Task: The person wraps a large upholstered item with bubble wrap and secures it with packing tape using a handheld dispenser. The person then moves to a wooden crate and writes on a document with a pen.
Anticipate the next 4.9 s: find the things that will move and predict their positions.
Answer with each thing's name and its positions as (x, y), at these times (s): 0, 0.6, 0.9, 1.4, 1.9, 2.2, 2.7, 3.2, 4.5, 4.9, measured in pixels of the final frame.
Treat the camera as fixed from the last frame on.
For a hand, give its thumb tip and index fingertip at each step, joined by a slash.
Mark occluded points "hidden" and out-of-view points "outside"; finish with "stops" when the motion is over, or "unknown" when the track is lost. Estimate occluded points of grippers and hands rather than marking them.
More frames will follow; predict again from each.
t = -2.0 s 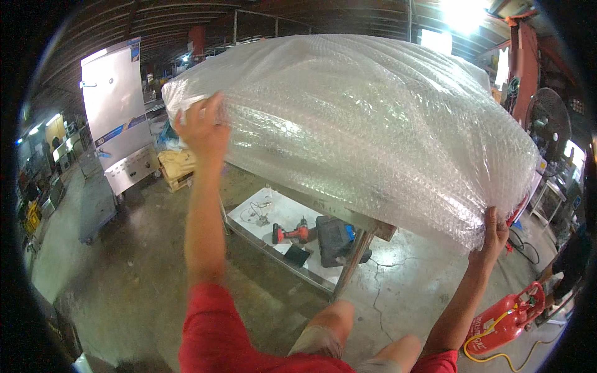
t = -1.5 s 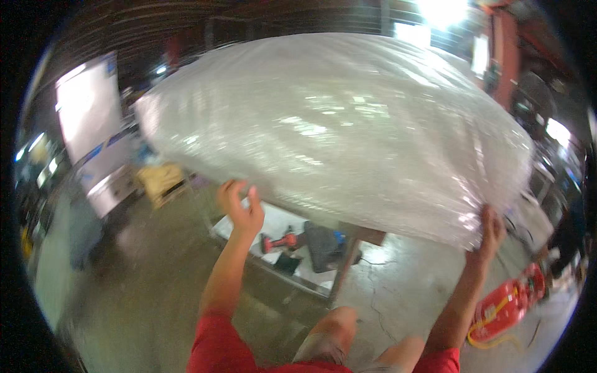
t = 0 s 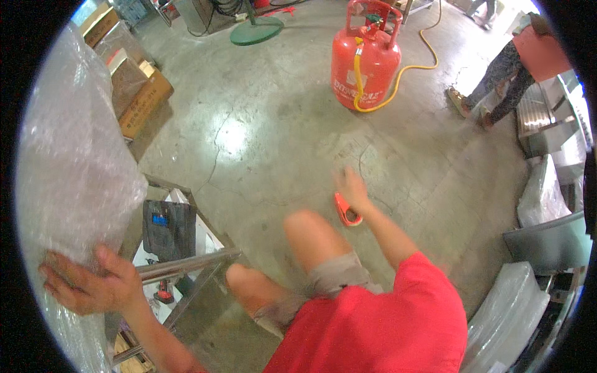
red packing tape dispenser: (348, 211) (319, 161) hidden (210, 148) (209, 116) outside outside (182, 276) (208, 372) outside
left hand: (101, 248)/(55, 247) (131, 219)/(109, 197) (137, 214)/(115, 201) (144, 235)/(91, 219) (204, 152)/(199, 140) (129, 277)/(172, 238) unknown
right hand: (333, 176)/(344, 172) (334, 162)/(337, 136) (167, 255)/(51, 280) (290, 135)/(225, 87) (267, 127)/(251, 58) (276, 275)/(235, 283) (219, 286)/(162, 269) (226, 249)/(193, 195) (234, 291)/(215, 290) (202, 300)/(180, 315)

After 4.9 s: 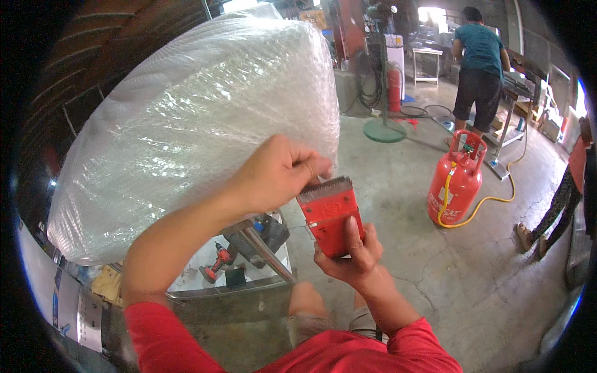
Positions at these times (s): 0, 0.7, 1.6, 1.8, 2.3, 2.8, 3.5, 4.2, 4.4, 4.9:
red packing tape dispenser: (332, 217) (331, 233) (336, 300) (337, 315) (90, 352) (73, 296) (99, 298) (100, 276) (102, 275) (113, 292)
right hand: (325, 240)/(347, 211) (332, 258)/(340, 220) (353, 286)/(348, 265) (338, 334)/(339, 301) outside/(87, 333) (74, 317)/(72, 289) (96, 308)/(100, 292) (95, 285)/(102, 274) (95, 284)/(104, 276) (104, 284)/(109, 281)

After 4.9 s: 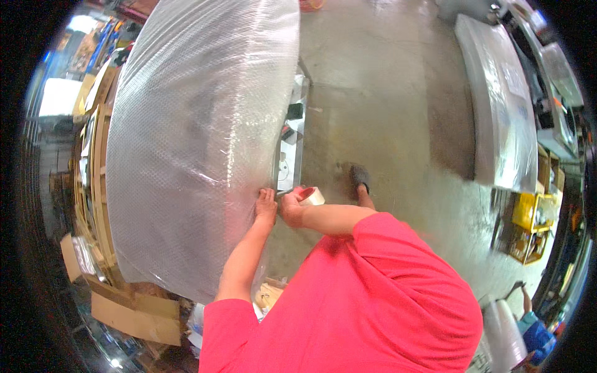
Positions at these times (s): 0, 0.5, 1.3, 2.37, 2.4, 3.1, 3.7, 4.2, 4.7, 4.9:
red packing tape dispenser: (305, 197) (344, 206) (326, 102) (296, 100) (295, 101) (333, 47) (317, 14) (323, 18) (298, 36) (299, 34)
left hand: (270, 203)/(269, 192) (267, 203)/(266, 198) (291, 98)/(294, 104) (280, 118)/(279, 111) (280, 118)/(277, 112) (304, 49)/(312, 54) (296, 21)/(299, 25) (296, 26)/(294, 24) (269, 14)/(267, 9) (267, 13)/(266, 10)
right hand: (296, 214)/(292, 207) (347, 220)/(348, 207) (344, 122)/(324, 91) (306, 114)/(300, 109) (304, 115)/(299, 111) (349, 64)/(330, 38) (333, 27)/(316, 5) (345, 32)/(323, 9) (314, 45)/(296, 32) (315, 44)/(296, 32)

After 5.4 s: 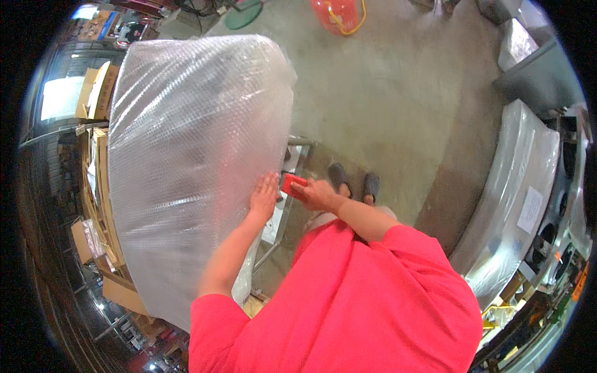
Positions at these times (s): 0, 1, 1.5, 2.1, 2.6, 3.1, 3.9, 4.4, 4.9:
red packing tape dispenser: (295, 186) (335, 159) (334, 107) (304, 117) (281, 186) (260, 253) (250, 304) (239, 335) (240, 330)
left hand: (273, 197)/(276, 178) (310, 127)/(314, 134) (321, 65)/(315, 68) (291, 37)/(292, 21) (216, 268)/(184, 256) (218, 257)/(186, 244) (237, 283)/(235, 271) (232, 327)/(233, 318) (221, 316)/(224, 306)
right hand: (306, 202)/(294, 183) (337, 188)/(340, 152) (324, 130)/(341, 107) (309, 125)/(304, 113) (285, 197)/(280, 177) (262, 263)/(259, 242) (252, 312)/(250, 298) (241, 341)/(237, 330) (241, 337)/(242, 328)

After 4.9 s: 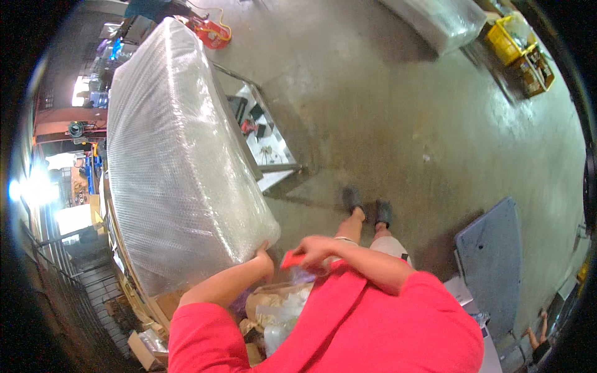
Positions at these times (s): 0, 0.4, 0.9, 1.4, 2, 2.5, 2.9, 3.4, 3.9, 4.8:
red packing tape dispenser: (297, 259) (349, 154) (245, 79) (221, 37) (209, 49) (226, 86) (255, 152) (305, 249) (321, 221) (226, 287)
left hand: (271, 274)/(271, 260) (259, 175)/(252, 163) (232, 87)/(241, 92) (215, 47)/(216, 52) (196, 48)/(196, 49) (213, 81)/(215, 78) (229, 137)/(229, 137) (287, 256)/(285, 241) (302, 263)/(298, 254) (192, 222)/(192, 213)
right hand: (305, 269)/(301, 257) (351, 171)/(351, 146) (258, 93)/(243, 73) (226, 42)/(221, 32) (213, 46)/(211, 50) (232, 84)/(226, 85) (262, 153)/(252, 148) (314, 252)/(299, 246) (321, 240)/(325, 224) (234, 302)/(229, 285)

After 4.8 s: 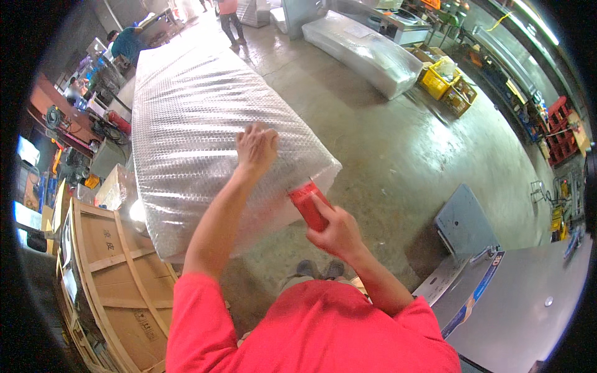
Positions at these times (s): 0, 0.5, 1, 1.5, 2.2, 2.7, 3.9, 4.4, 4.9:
red packing tape dispenser: (311, 206) (308, 217) (305, 219) (312, 262) (280, 253) (288, 263) (291, 272) (279, 275) (232, 254)
left hand: (272, 141)/(269, 136) (288, 219)/(297, 201) (291, 225)/(297, 212) (295, 233)/(300, 238) (257, 180)/(258, 168) (274, 228)/(276, 230) (271, 236)/(279, 223) (271, 241)/(276, 247) (192, 189)/(197, 170)
right hand: (314, 235)/(318, 198) (311, 240)/(312, 217) (303, 240)/(303, 229) (317, 284)/(315, 256) (285, 274)/(286, 250) (294, 282)/(293, 262) (289, 275)/(288, 262) (286, 295)/(281, 273) (243, 280)/(240, 249)

